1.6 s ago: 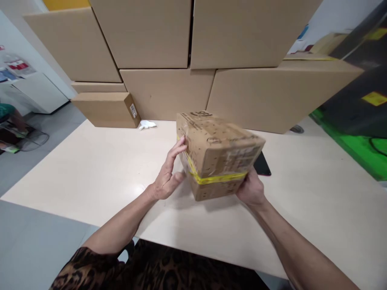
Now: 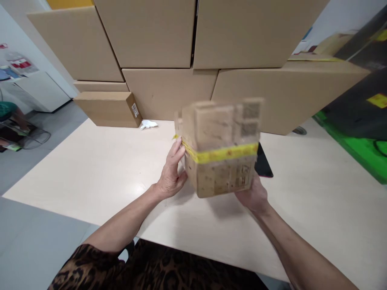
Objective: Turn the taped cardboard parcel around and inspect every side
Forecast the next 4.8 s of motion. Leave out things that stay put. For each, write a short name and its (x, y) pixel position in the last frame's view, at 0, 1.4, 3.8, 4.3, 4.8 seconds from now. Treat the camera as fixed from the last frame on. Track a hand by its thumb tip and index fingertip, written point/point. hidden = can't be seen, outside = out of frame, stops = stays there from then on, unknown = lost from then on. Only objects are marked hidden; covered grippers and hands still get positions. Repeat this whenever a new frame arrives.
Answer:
cardboard parcel with yellow tape: (221, 148) (218, 139) (217, 161) (196, 161) (199, 160)
left hand: (191, 172)/(186, 146) (195, 181)/(190, 151) (183, 163)/(190, 143) (173, 145)/(183, 142) (171, 148)/(181, 137)
right hand: (248, 169)/(228, 154) (252, 159)/(237, 154) (248, 165)/(228, 152) (220, 170)/(214, 151) (227, 158)/(218, 147)

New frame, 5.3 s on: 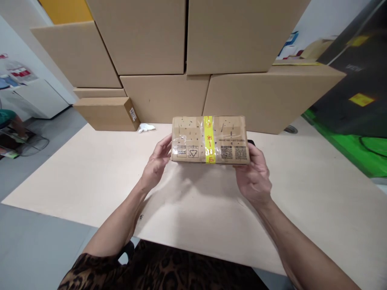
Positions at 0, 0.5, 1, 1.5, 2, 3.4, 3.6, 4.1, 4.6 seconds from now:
cardboard parcel with yellow tape: (210, 141) (203, 146) (203, 154) (199, 152) (217, 133) (199, 154) (204, 158) (210, 147) (208, 164)
left hand: (168, 157)/(174, 136) (152, 145)/(173, 137) (162, 149)/(174, 138) (183, 153)/(177, 148) (181, 161)/(180, 147) (178, 153)/(177, 143) (182, 159)/(176, 140) (159, 142)/(178, 139) (159, 139)/(177, 147)
right hand: (237, 164)/(241, 143) (248, 157)/(237, 145) (243, 159)/(234, 146) (227, 156)/(222, 150) (247, 154)/(239, 151) (243, 160)/(235, 143) (217, 174)/(219, 149) (217, 184)/(250, 148) (223, 179)/(213, 179)

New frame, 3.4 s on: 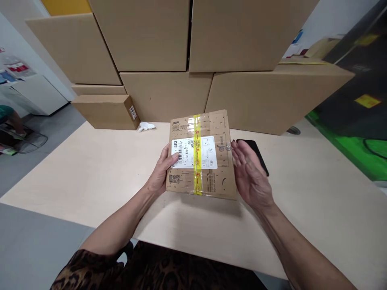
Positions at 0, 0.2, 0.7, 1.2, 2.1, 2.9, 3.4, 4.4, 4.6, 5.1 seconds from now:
cardboard parcel with yellow tape: (200, 155) (206, 159) (212, 148) (209, 165) (205, 145) (216, 154) (216, 152) (217, 143) (220, 149) (205, 151)
left hand: (179, 153)/(178, 143) (183, 160)/(177, 140) (160, 142)/(179, 139) (160, 139)/(178, 147) (177, 164)/(170, 142) (188, 177)/(187, 146) unknown
right hand: (246, 162)/(238, 143) (220, 176)/(221, 149) (218, 186)/(254, 149) (225, 180)/(215, 181) (232, 160)/(226, 147) (225, 189)/(237, 143) (223, 178)/(246, 139) (256, 147)/(246, 151) (269, 147)/(250, 147) (242, 174)/(244, 148)

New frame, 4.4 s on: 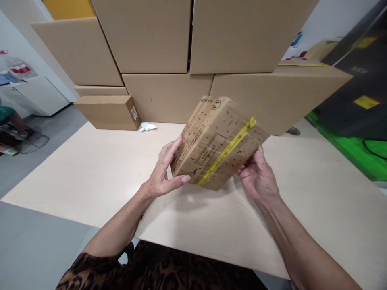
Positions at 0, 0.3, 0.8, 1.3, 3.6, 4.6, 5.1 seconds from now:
cardboard parcel with yellow tape: (218, 143) (221, 149) (205, 151) (220, 154) (198, 144) (201, 146) (202, 147)
left hand: (187, 180)/(181, 138) (187, 178)/(178, 135) (168, 145)/(178, 143) (175, 148)/(191, 150) unknown
right hand: (256, 147)/(246, 151) (269, 147)/(251, 147) (243, 173)/(244, 148) (240, 182)/(263, 157) (203, 190)/(200, 169) (240, 162)/(240, 161) (240, 163)/(240, 162)

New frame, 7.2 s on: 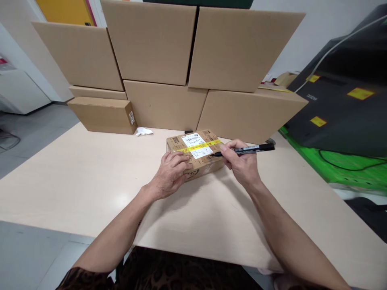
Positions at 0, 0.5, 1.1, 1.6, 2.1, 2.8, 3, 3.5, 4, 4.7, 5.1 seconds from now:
black smartphone with red edge: (245, 159) (245, 159) (245, 159) (240, 162) (242, 160) (210, 178) (207, 177) (205, 176) (199, 170) (192, 172) (194, 171)
black marker pen: (243, 151) (242, 152) (220, 201) (236, 202) (236, 202) (240, 200) (239, 196) hidden hidden hidden hidden
left hand: (186, 174)/(192, 168) (186, 174)/(193, 168) (186, 173)/(191, 168) (186, 173)/(191, 168) (187, 172)/(191, 167) (203, 183)/(197, 192) (203, 183)/(199, 192) (202, 181)/(195, 190) (197, 176)/(205, 168) (196, 174)/(206, 170) (193, 169)/(199, 178)
right hand: (219, 145)/(226, 154) (213, 143)/(217, 154) (221, 192)/(208, 192) (229, 165)/(247, 155) (238, 156)/(246, 162) (229, 188)/(229, 194) (241, 201)/(239, 198) (232, 151)/(229, 152) (207, 169)/(200, 157) (203, 177)/(206, 158) (208, 182)/(209, 184)

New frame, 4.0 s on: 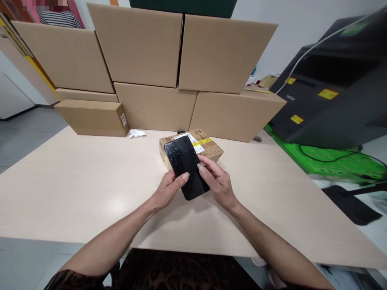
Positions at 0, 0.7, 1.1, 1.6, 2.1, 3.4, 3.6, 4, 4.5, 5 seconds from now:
cardboard parcel with yellow tape: (192, 148) (192, 148) (192, 148) (192, 148) (192, 148) (191, 152) (192, 145) (197, 143) (204, 145) (206, 147)
black smartphone with red edge: (188, 167) (186, 168) (187, 168) (219, 150) (228, 163) (227, 154) stops
left hand: (190, 174)/(198, 167) (188, 172)/(198, 169) (185, 168)/(192, 177) (180, 168)/(183, 162) (184, 172)/(184, 159) (176, 158)/(173, 150) (170, 165)/(166, 142) (158, 150)/(163, 144) (154, 150)/(162, 145) (149, 148)/(157, 143)
right hand: (199, 167)/(192, 157) (195, 175)/(198, 157) (200, 179)/(201, 182) (227, 163)/(230, 167) (230, 165)/(239, 175) (218, 151)/(218, 150) (226, 151)/(221, 153) (231, 153)/(219, 156) (236, 151)/(223, 156) (243, 150)/(225, 150)

